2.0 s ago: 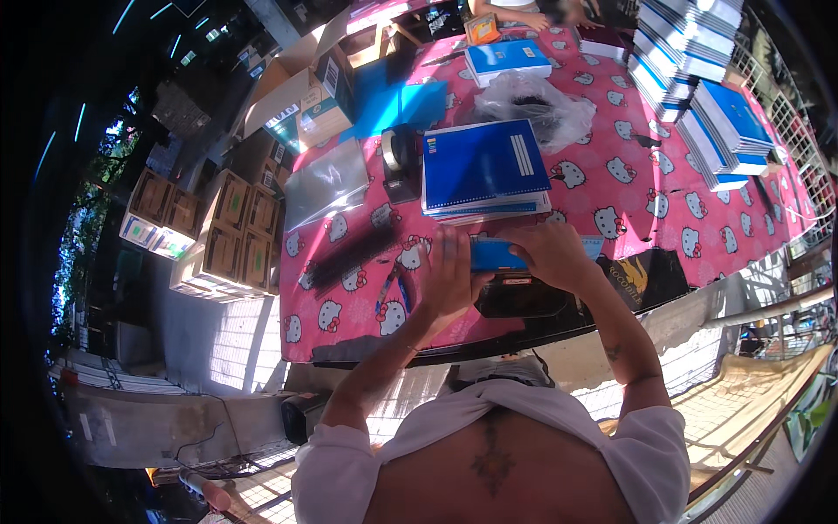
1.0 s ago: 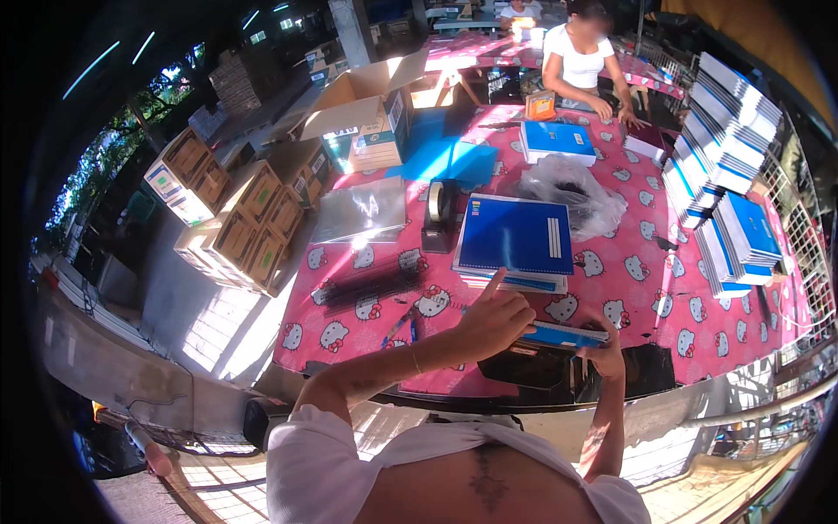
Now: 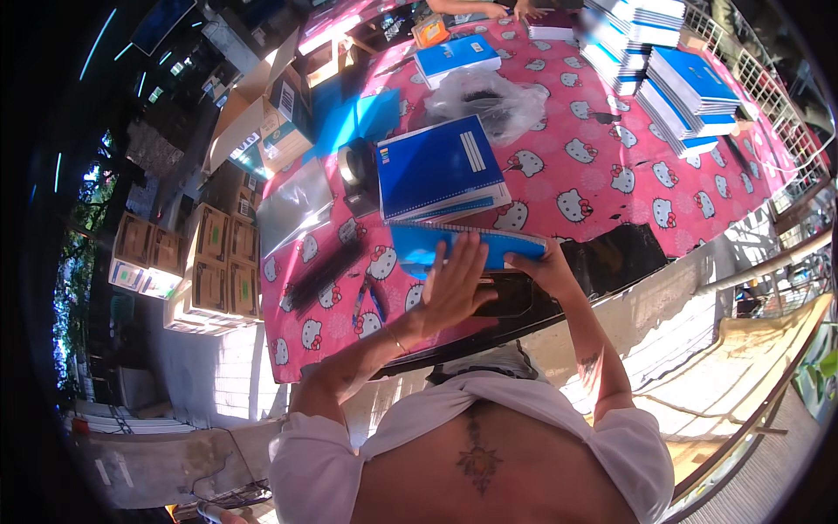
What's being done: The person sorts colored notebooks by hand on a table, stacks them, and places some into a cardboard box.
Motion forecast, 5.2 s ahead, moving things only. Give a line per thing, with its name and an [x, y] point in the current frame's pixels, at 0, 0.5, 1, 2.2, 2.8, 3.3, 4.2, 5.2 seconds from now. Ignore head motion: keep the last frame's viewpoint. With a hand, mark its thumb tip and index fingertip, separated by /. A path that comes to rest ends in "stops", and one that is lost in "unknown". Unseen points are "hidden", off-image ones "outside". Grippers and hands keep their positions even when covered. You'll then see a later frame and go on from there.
light blue spiral notebook: [466, 246] [458, 248] [462, 248] [486, 284] [494, 288] [476, 272] [593, 216] [593, 216]
dark blue spiral notebook: [436, 165] [436, 165] [436, 165] [436, 165] [436, 165] [436, 165] [433, 142] [530, 266]
blue-handled pliers: [368, 296] [368, 296] [368, 296] [364, 325] [400, 296] [383, 290] [369, 314] [369, 314]
left hand: [497, 278]/[475, 225] [513, 277]/[496, 224] [532, 285]/[516, 230] [367, 325]/[374, 305] [386, 284]/[410, 281] [391, 299]/[390, 277] [408, 171]/[410, 163] [450, 259]/[455, 252]
right hand: [508, 260]/[502, 237] [506, 260]/[501, 238] [508, 263]/[503, 239] [414, 269]/[404, 252] [414, 263]/[411, 253] [463, 266]/[460, 245] [482, 245]/[495, 197] [543, 286]/[546, 271]

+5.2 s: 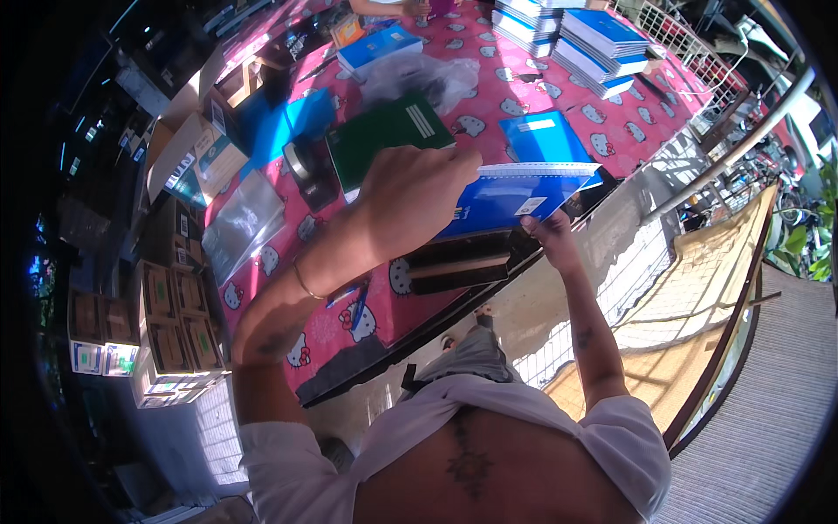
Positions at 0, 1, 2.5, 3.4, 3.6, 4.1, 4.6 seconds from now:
dark blue spiral notebook: [511, 199] [451, 228] [431, 220] [437, 224] [425, 225] [438, 219] [424, 226]
left hand: [458, 182]/[461, 175] [342, 253]/[333, 238] [361, 238]/[356, 218] [375, 239]/[360, 219] [379, 236]/[367, 213] [409, 250]/[375, 217] [395, 228]/[375, 204]
right hand: [523, 220]/[522, 207] [483, 231]/[493, 209] [377, 231]/[371, 224] [394, 223]/[382, 214] [411, 221]/[398, 211] [408, 221]/[392, 206] [435, 216]/[426, 199]

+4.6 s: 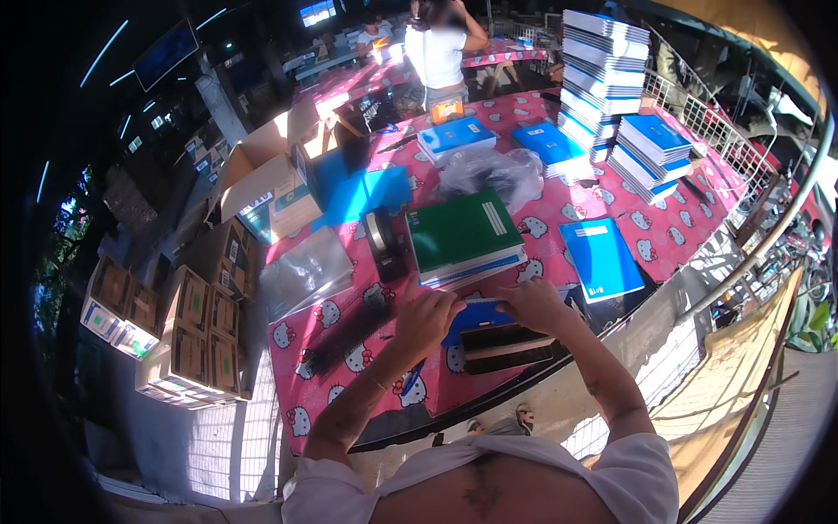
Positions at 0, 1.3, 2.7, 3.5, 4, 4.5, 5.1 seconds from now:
dark blue spiral notebook: [495, 314] [513, 307] [489, 305] [521, 299] [530, 318] [540, 322] [610, 259]
blue-handled pliers: [412, 376] [412, 376] [412, 376] [412, 376] [388, 370] [462, 328] hidden
left hand: [465, 312]/[449, 288] [499, 317]/[488, 290] [543, 330]/[532, 284] [437, 353]/[414, 331] [391, 363]/[394, 359] [444, 312]/[461, 315] [424, 345]/[425, 330]
right hand: [501, 307]/[495, 291] [546, 305]/[546, 269] [530, 306]/[525, 289] [540, 350]/[544, 327] [484, 332]/[480, 311] [476, 298]/[481, 292] [644, 242]/[639, 228]

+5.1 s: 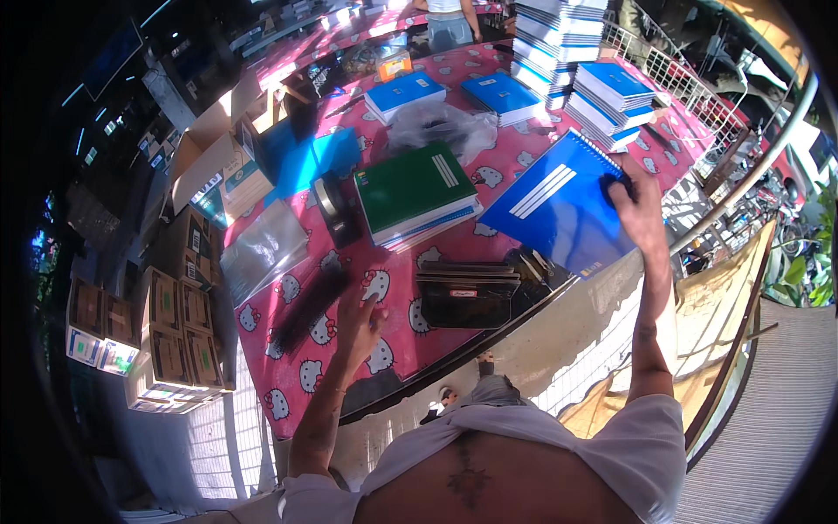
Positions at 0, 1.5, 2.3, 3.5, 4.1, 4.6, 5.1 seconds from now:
dark blue spiral notebook: [566, 206] [548, 207] stops
green spiral notebook: [414, 186] [452, 273] [470, 259] [472, 260] [471, 258] [463, 261] [464, 261]
left hand: [383, 309]/[383, 294] [415, 274]/[395, 244] [344, 276]/[339, 269] [372, 263]/[370, 261] [390, 268]/[386, 249] [393, 270]/[389, 259] [416, 268]/[395, 239]
right hand: [602, 187]/[596, 173] [487, 288]/[503, 258] [407, 267]/[405, 256] [399, 268]/[400, 258] [410, 267]/[404, 257] [422, 270]/[404, 258] [434, 258]/[425, 248]

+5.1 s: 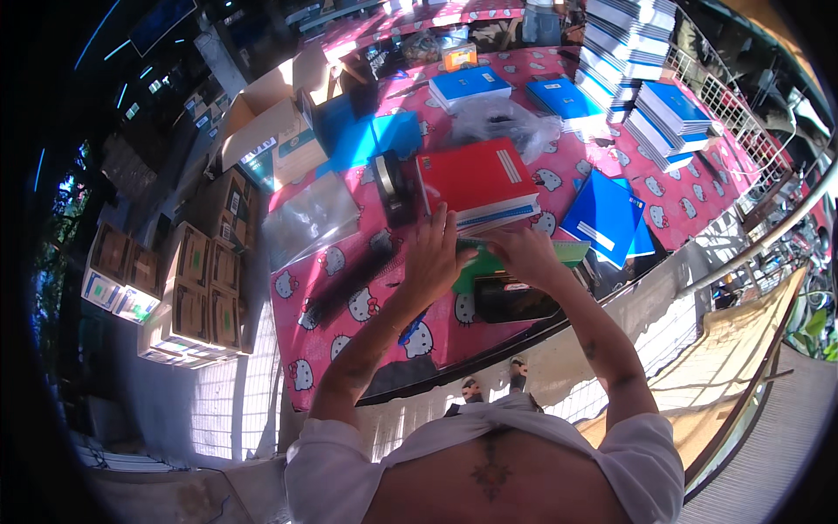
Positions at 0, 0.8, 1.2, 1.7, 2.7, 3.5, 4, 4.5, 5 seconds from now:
green spiral notebook: [517, 257] [514, 255] [518, 259] [514, 252] [542, 254] [523, 251] [521, 248] stops
left hand: [474, 256]/[456, 224] [487, 270]/[453, 230] [491, 289]/[466, 248] [501, 279]/[478, 236] [521, 259]/[508, 237] [536, 282]/[514, 242] [548, 267]/[528, 221] [563, 271]/[539, 223] [573, 268]/[551, 220]
right hand: [494, 248]/[487, 237] [491, 247]/[481, 236] [497, 250]/[489, 231] [524, 252]/[513, 233] [559, 263]/[562, 217] [547, 258]/[540, 242] stops

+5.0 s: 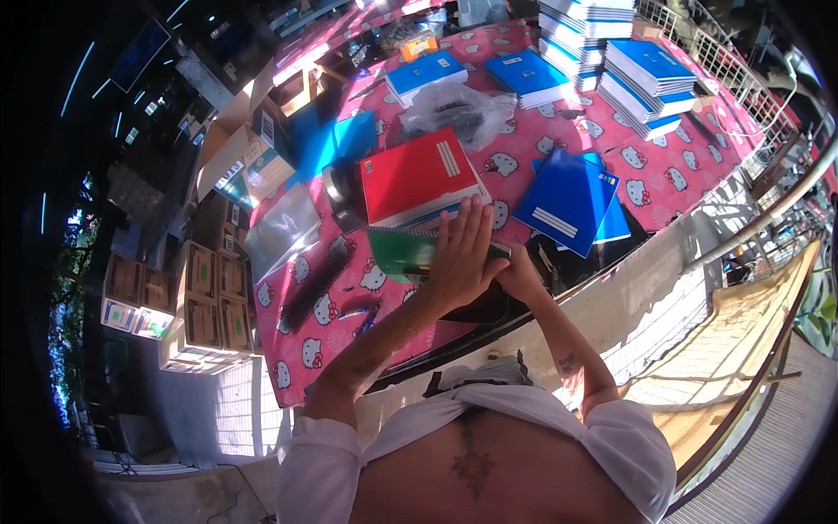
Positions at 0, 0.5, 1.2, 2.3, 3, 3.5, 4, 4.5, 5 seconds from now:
green spiral notebook: [429, 254] [440, 260] [470, 272] [587, 191] [581, 203] stops
red notebook: [418, 174] [418, 174] [418, 174] [418, 174] [430, 175] [487, 258] [460, 264] [440, 275] [444, 270]
blue-handled pliers: [364, 316] [364, 316] [378, 325] [361, 325] [361, 325] [361, 325] [361, 325] [361, 325] hidden
left hand: [504, 271]/[477, 220] [448, 297]/[418, 258] [361, 312]/[375, 310] [386, 279]/[382, 262] [389, 164]/[389, 154] [430, 249]/[429, 239] [368, 275]/[364, 261] [325, 266]/[322, 257] [351, 284]/[349, 270]
right hand: [479, 266]/[476, 242] [484, 278]/[482, 254] [423, 295]/[411, 271] [632, 174]/[637, 172] [503, 211]/[521, 175] [500, 282]/[510, 257] [485, 285]/[500, 257] [379, 297]/[366, 274] [377, 270]/[376, 260]

